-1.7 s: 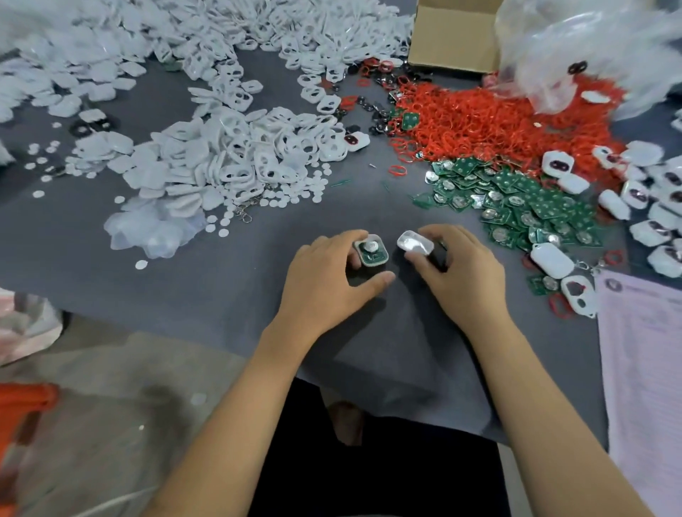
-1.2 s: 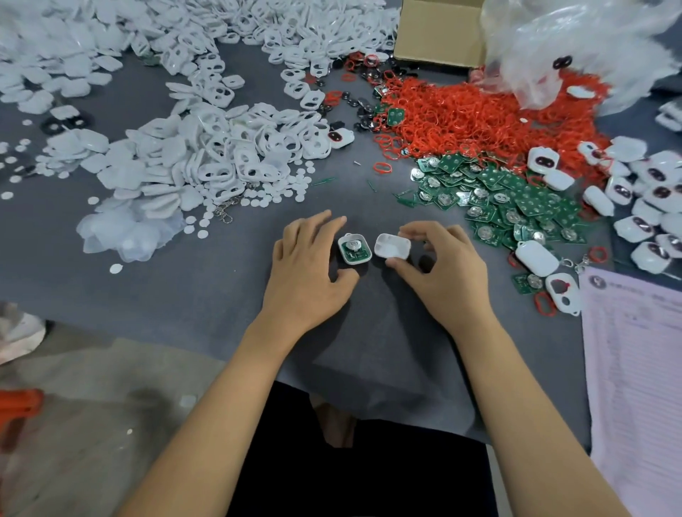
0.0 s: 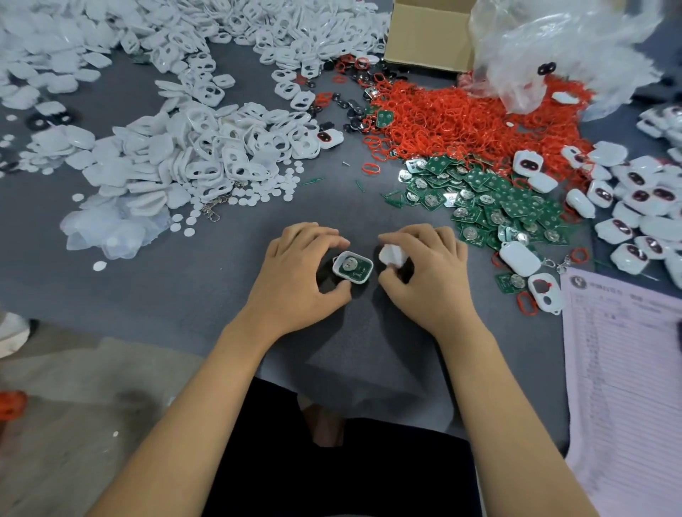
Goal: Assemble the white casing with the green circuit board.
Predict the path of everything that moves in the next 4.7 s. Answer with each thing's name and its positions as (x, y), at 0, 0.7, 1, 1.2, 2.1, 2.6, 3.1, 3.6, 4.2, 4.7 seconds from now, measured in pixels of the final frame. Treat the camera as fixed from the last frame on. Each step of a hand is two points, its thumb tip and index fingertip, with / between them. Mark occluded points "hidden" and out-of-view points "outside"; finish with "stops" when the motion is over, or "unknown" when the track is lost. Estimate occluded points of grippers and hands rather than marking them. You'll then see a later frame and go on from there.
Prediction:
white back cover: (392, 256) (398, 247) (354, 247) (343, 255) (335, 258) (345, 265) (341, 245) (339, 260) (332, 268) (380, 246)
left hand: (345, 283)/(344, 246) (356, 280)/(345, 251) (323, 241)/(337, 245) (323, 245)/(331, 246) (323, 245)/(333, 253) (334, 255)/(344, 224) (333, 264)/(333, 256) (325, 250)/(329, 268) (318, 259)/(327, 265) (352, 289)/(339, 245)
right hand: (390, 269)/(384, 243) (398, 260)/(405, 241) (356, 263)/(366, 235) (347, 267)/(359, 241) (349, 267)/(348, 240) (362, 265)/(350, 246) (359, 257)/(372, 229) (345, 273)/(353, 246) (335, 279)/(346, 250) (380, 257)/(383, 234)

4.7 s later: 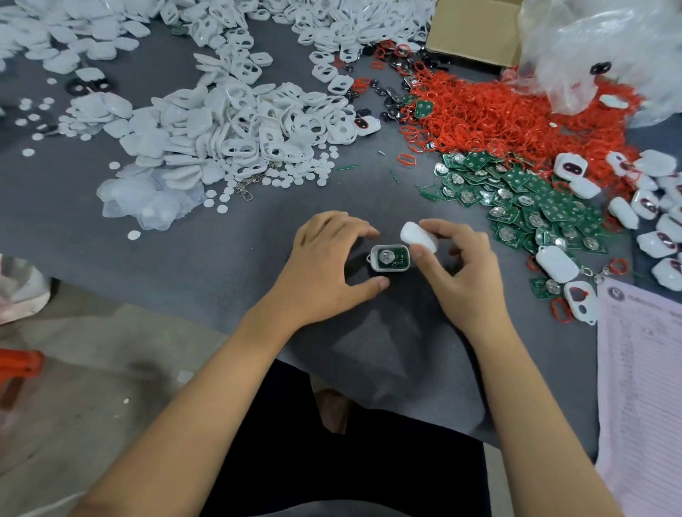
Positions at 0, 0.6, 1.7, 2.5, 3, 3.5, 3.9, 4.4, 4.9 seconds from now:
white casing with green circuit board: (390, 258) (390, 258) (389, 262) (397, 263) (399, 265) (402, 269) (408, 255) (400, 242) (396, 235)
white back cover: (419, 238) (393, 256) (393, 258) (398, 260) (400, 262) (402, 265) (405, 251) (396, 238) (394, 233)
left hand: (383, 280)/(372, 235) (381, 272)/(376, 244) (381, 271)/(377, 243) (389, 275)/(385, 241) (391, 277)/(387, 245) (387, 262)/(392, 252) (394, 245)/(403, 240) (391, 234)/(402, 224) (387, 241)/(394, 233)
right hand: (415, 250)/(421, 226) (392, 272)/(393, 245) (390, 273)/(388, 248) (397, 274)/(391, 246) (400, 278)/(398, 248) (402, 285)/(403, 253) (408, 265)/(409, 232) (408, 227)/(395, 226) (403, 234)/(396, 225)

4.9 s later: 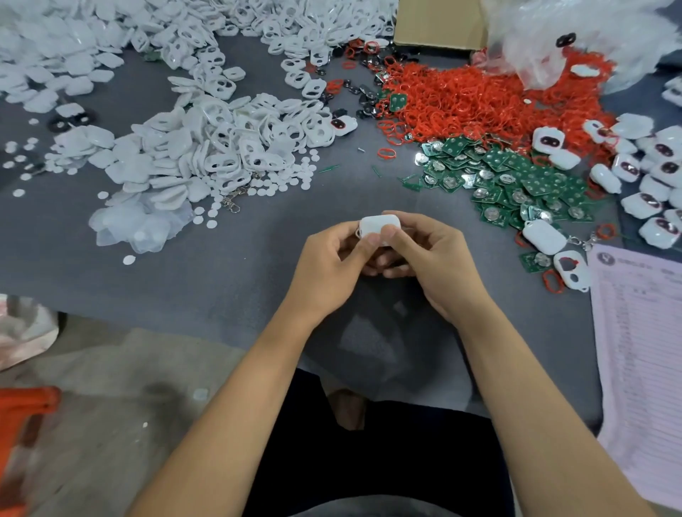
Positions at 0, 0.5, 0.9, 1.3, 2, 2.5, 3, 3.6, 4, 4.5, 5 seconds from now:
white casing with green circuit board: (378, 228) (384, 231) (386, 233) (389, 222) (385, 238) (384, 247) (381, 236) (385, 246) (381, 243) (380, 234) (381, 249)
left hand: (374, 235)/(380, 226) (378, 229)/(376, 259) (381, 229)/(382, 256) (378, 229)/(380, 244) (379, 235)/(385, 228) (380, 239)/(381, 239) (371, 234)/(376, 224) (378, 243)/(381, 238) (373, 240)/(377, 235) (370, 231)/(377, 223) (374, 242)/(378, 239)
right hand: (388, 226)/(381, 218) (400, 222)/(386, 222) (400, 228)/(387, 230) (401, 229)/(392, 206) (397, 233)/(386, 218) (394, 241)/(383, 233) (394, 237)/(386, 221) (396, 239)/(387, 237) (396, 240)/(386, 231) (387, 241)/(382, 222) (389, 239)/(383, 242)

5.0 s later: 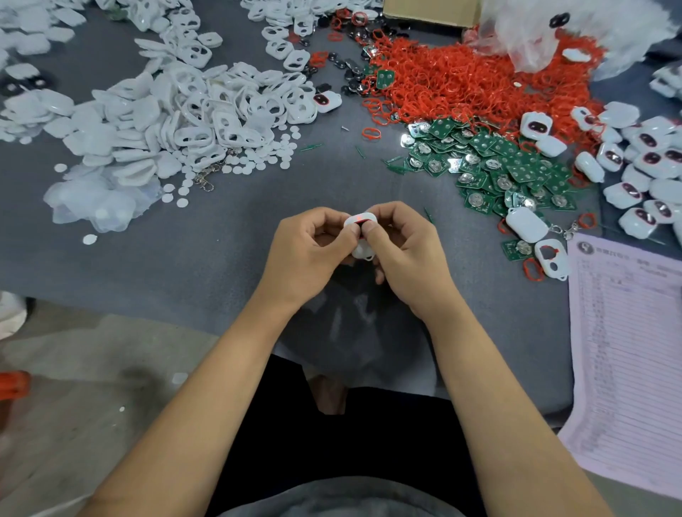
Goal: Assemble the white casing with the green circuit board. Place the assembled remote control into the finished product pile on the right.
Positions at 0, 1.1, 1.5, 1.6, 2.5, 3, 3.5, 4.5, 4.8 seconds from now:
white casing with green circuit board: (361, 233) (365, 216) (365, 216) (368, 215) (561, 271) hidden hidden hidden hidden
white front casing with holes: hidden hidden hidden hidden hidden hidden hidden (197, 161) (198, 194)
left hand: (354, 226)/(359, 223) (349, 216)/(359, 201) (350, 216)/(357, 201) (353, 216)/(359, 204) (532, 241)/(546, 249) (497, 246)/(513, 245) (316, 231)/(330, 227) (180, 206)/(159, 175) (195, 201)/(185, 175)
right hand: (370, 223)/(364, 226) (370, 228)/(364, 214) (372, 228)/(366, 212) (376, 223)/(368, 211) (579, 265)/(570, 257) (573, 245)/(574, 230) (321, 206)/(309, 199) (209, 172)/(205, 166) (209, 182)/(191, 175)

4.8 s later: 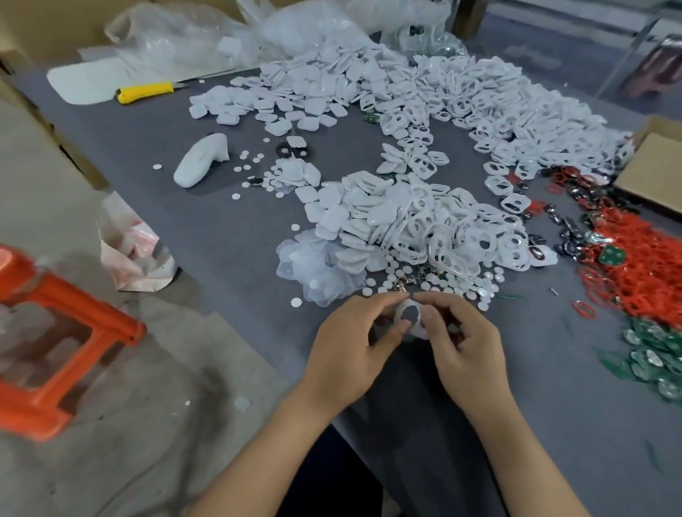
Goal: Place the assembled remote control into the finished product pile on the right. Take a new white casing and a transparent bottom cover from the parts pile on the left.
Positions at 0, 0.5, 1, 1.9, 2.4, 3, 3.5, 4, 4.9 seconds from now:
white front casing with holes: (413, 318) (443, 343) (551, 400) (573, 443) (600, 477) stops
transparent plastic cover: hidden hidden hidden hidden hidden (330, 280) (345, 285) (465, 334) (538, 428)
white back cover: hidden hidden hidden hidden hidden (320, 264) (362, 288) outside outside
left hand: (405, 320)/(404, 291) (429, 341)/(433, 309) (489, 329)/(488, 303) (530, 422)/(536, 400) (440, 368)/(451, 342) (336, 289)/(320, 275) (349, 287)/(341, 277) (468, 334)/(471, 318) (541, 430)/(545, 420)
right hand: (424, 309)/(416, 299) (459, 339)/(460, 323) (540, 423)/(535, 401) (551, 425)/(559, 403) (474, 378)/(473, 359) (357, 270)/(362, 261) (416, 286)/(416, 283) (533, 380)/(527, 372) outside/(638, 502)

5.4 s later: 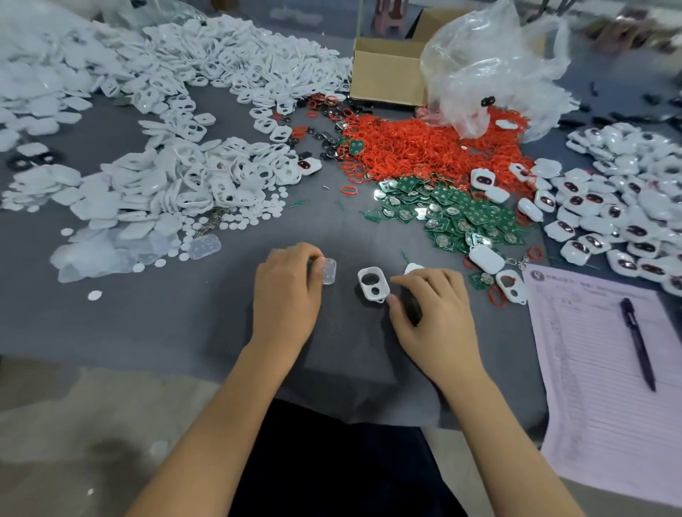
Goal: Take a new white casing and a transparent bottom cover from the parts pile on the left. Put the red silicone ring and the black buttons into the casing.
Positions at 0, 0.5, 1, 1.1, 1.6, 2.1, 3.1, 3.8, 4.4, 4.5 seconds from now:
small white round button: hidden hidden hidden hidden hidden (331, 269) (329, 304) stops
transparent plastic cover: (327, 271) (343, 288) (348, 291) (347, 292) (349, 291) stops
white back cover: (413, 271) (413, 271) (413, 271) (413, 271) (413, 271) (404, 286) (407, 308) stops
left hand: (318, 262)/(318, 264) (344, 278)/(342, 280) (351, 270)/(347, 271) (350, 271)/(346, 274) (345, 264)/(342, 270) (326, 274)/(328, 271) (353, 187)/(351, 181) (359, 174)/(349, 178) (355, 176)/(359, 173) (356, 177)/(361, 176)
right hand: (397, 300)/(400, 285) (402, 303)/(401, 298) (389, 304)/(385, 296) (387, 307)/(384, 299) (391, 298)/(391, 288) (401, 291)/(396, 281) (360, 208)/(372, 208) (391, 210)/(395, 207) (398, 217)/(388, 198) (394, 214)/(388, 199)

